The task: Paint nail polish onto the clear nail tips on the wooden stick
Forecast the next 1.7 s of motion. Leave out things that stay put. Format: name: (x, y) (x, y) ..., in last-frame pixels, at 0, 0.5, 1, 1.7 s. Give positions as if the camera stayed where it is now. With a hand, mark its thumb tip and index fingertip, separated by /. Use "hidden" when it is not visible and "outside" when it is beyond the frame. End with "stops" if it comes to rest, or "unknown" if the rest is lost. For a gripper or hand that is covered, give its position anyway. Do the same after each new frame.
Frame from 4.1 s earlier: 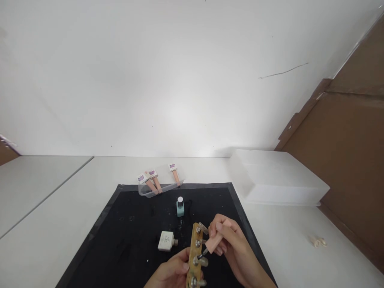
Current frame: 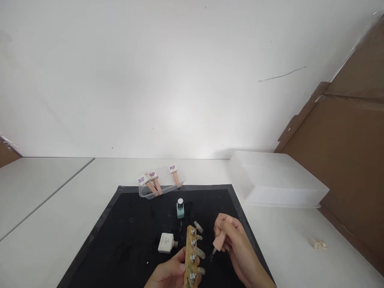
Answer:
wooden nail tip holder stick: hidden (195, 267) (195, 275) (197, 282)
pink nail polish brush cap: (218, 242) (223, 242) (227, 243) (232, 249)
right hand: (216, 222)/(220, 236) (219, 216)/(222, 235) (223, 220)/(229, 237) (228, 225)/(235, 244)

